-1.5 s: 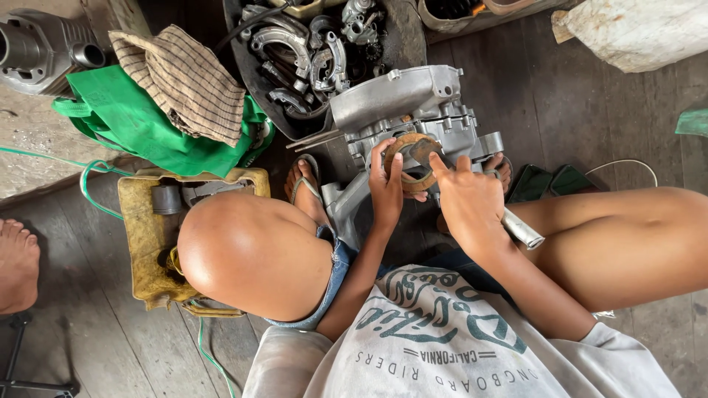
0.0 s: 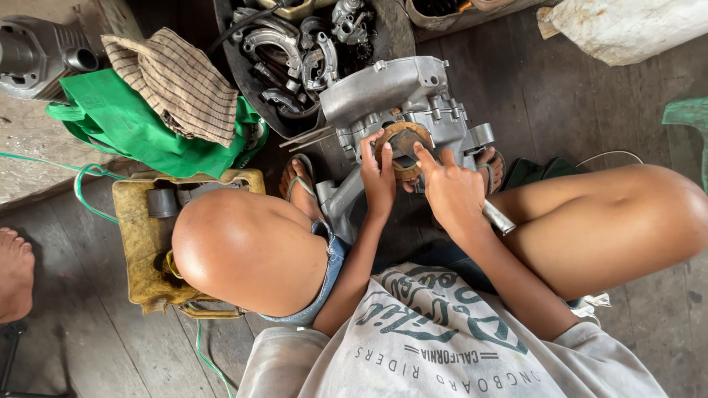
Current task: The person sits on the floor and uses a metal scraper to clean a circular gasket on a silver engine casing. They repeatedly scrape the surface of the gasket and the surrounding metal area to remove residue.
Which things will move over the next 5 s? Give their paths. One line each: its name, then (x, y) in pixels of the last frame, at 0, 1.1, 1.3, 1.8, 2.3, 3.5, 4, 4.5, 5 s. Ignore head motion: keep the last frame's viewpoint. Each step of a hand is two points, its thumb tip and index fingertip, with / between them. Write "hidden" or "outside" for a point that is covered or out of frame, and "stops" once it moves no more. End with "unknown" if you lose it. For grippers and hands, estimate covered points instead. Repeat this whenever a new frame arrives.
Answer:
brown ring-shaped gasket disc: (404, 151) (441, 213) (468, 258) (482, 253) (499, 175) (465, 231) (446, 243) (441, 233) (431, 216)
metal scraper: (485, 207) (515, 190) (553, 211) (635, 95) (590, 132) (542, 184) (523, 195) (501, 189) (487, 178)
left hand: (382, 145)/(381, 132) (412, 216)/(412, 181) (434, 258)/(450, 231) (465, 271)/(475, 149) (473, 174)/(505, 96) (493, 223)/(491, 188) (463, 231)/(475, 201) (455, 233)/(473, 189) (452, 215)/(466, 184)
right hand: (421, 167)/(416, 146) (475, 195)/(496, 174) (493, 225)/(523, 198) (646, 129)/(635, 113) (569, 148)/(625, 35) (522, 210)/(496, 169) (505, 220)/(475, 188) (489, 212)/(488, 203) (475, 208)/(477, 187)

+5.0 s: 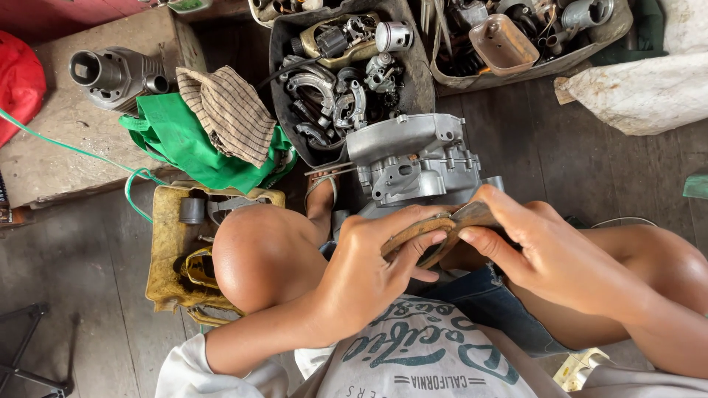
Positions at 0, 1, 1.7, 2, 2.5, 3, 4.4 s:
brown ring-shaped gasket disc: (420, 237) (419, 226) (412, 229) stops
metal scraper: (479, 216) (484, 211) (477, 210) (465, 208) (452, 211) (459, 210) (451, 209)
left hand: (437, 237)/(452, 213) (436, 223)/(454, 193) (426, 229)/(440, 196) (420, 226)/(436, 198) (420, 226)/(433, 211) (423, 225)/(438, 202) (418, 230)/(433, 194)
right hand: (466, 240)/(470, 223) (476, 228)/(490, 216) (468, 227)/(470, 211) (455, 228)/(473, 221) (449, 235)/(464, 218) (454, 230)/(471, 219) (445, 231)/(465, 217)

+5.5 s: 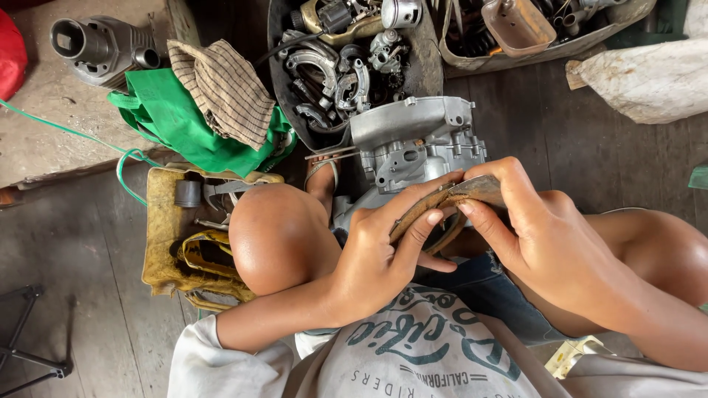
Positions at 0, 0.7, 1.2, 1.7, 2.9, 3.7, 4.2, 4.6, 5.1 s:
metal scraper: (481, 192) (473, 194) (468, 195) (456, 198) (467, 197) (452, 200) (473, 192) (459, 194) (505, 178)
left hand: (437, 215)/(456, 174) (437, 226)/(450, 180) (438, 222)/(448, 176) (434, 223)/(442, 180) (436, 221)/(456, 191) (431, 219)/(449, 183) (435, 210)/(457, 174) (436, 215)/(449, 182) (440, 207)/(460, 171)
right hand: (470, 211)/(472, 183) (458, 217)/(475, 204) (456, 219)/(468, 196) (446, 220)/(471, 204) (457, 223)/(484, 207) (448, 221)/(467, 202) (461, 205)/(479, 193) (451, 214)/(479, 200) (492, 197)/(510, 169)

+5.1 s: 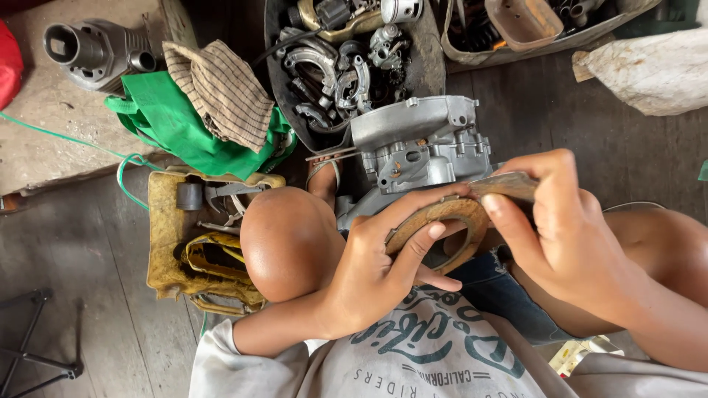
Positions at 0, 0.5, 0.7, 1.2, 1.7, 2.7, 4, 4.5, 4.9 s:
brown ring-shaped gasket disc: (438, 233) (441, 238) (441, 247) (441, 274) (443, 272) (455, 300) (453, 285) (463, 282) (453, 291)
metal scraper: (509, 188) (515, 232) (520, 251) (515, 245) (486, 263) (494, 289) (490, 271) (473, 291) (455, 299)
left hand: (442, 226)/(462, 186) (424, 236)/(444, 190) (415, 246)/(435, 202) (433, 289)/(449, 236) (425, 282)/(453, 222) (446, 318)/(467, 261) (431, 308)/(453, 245) (430, 309)/(459, 245) (420, 303)/(451, 248)
right hand: (495, 208)/(514, 179) (497, 241)/(504, 189) (498, 242)/(500, 242) (491, 249)/(497, 256) (481, 273)/(513, 237) (479, 289)/(522, 278) (474, 274)/(519, 259) (458, 292)/(499, 282) (441, 300)/(465, 288)

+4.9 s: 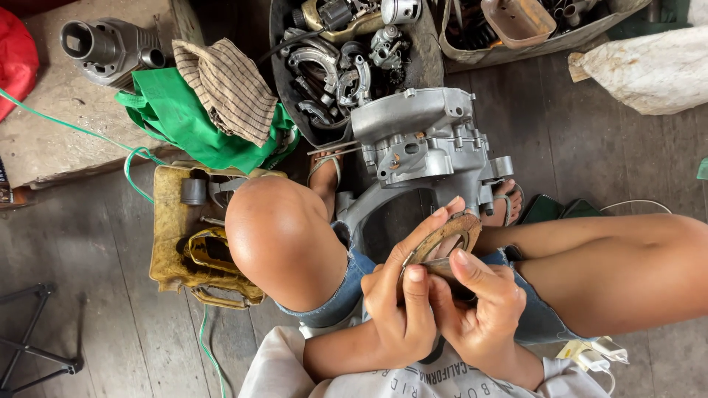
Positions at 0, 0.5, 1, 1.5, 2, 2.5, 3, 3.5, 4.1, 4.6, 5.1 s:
brown ring-shaped gasket disc: (442, 250) (446, 244) (440, 239) (449, 240) (444, 246) (446, 246) (446, 246) (443, 244) (435, 239) (438, 227) (432, 232)
metal scraper: (449, 272) (483, 245) (482, 235) (494, 233) (486, 234) (479, 245) (448, 261) (453, 255) (432, 258) (443, 238) (466, 222)
left hand: (411, 260)/(442, 212) (418, 270)/(448, 209) (422, 269)/(447, 209) (420, 262)/(455, 203) (415, 259)/(445, 209) (411, 256)/(446, 208) (402, 258)/(442, 213) (404, 254)/(443, 207) (394, 246)/(431, 205) (396, 238)/(434, 191) (396, 245)/(428, 195)
right hand: (436, 275)/(458, 259) (468, 248)/(508, 234) (467, 247)/(509, 228) (478, 239)/(522, 221) (463, 247)/(507, 226) (458, 244)/(467, 232) (445, 262)/(461, 248) (447, 264)/(473, 244) (428, 268)/(453, 248) (438, 250)/(466, 225) (449, 231)/(485, 213)

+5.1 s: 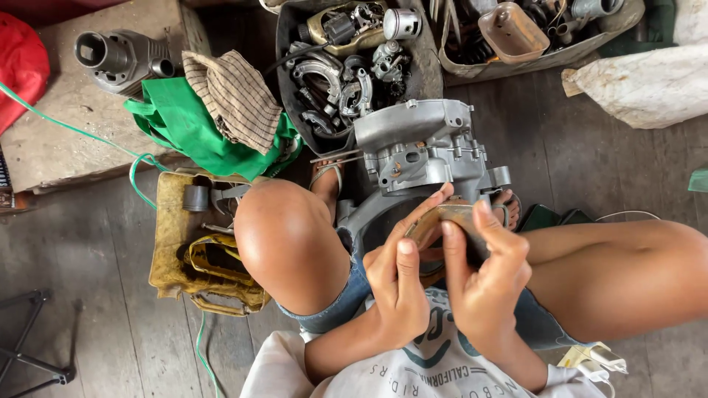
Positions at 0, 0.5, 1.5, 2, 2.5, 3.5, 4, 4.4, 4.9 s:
brown ring-shaped gasket disc: (437, 232) (444, 242) (449, 245) (450, 242) (449, 240) (448, 242) (448, 247) stops
metal scraper: (468, 226) (472, 248) (483, 242) (468, 247) (486, 233) (486, 232) (481, 242) (468, 232) (454, 239)
left hand: (404, 243)/(432, 198) (400, 250)/(439, 204) (440, 254)/(449, 206) (434, 248)/(444, 200) (440, 250)/(449, 200) (438, 247)/(451, 202) (457, 260)/(454, 206) (464, 258)/(449, 201) (423, 285)/(451, 202)
right hand: (451, 235)/(486, 217) (457, 258)/(496, 241) (467, 247)/(503, 226) (456, 249)/(484, 232) (470, 238)/(512, 224) (465, 245)/(507, 224) (464, 246)/(490, 226) (456, 244)/(476, 220) (453, 246)/(463, 243)

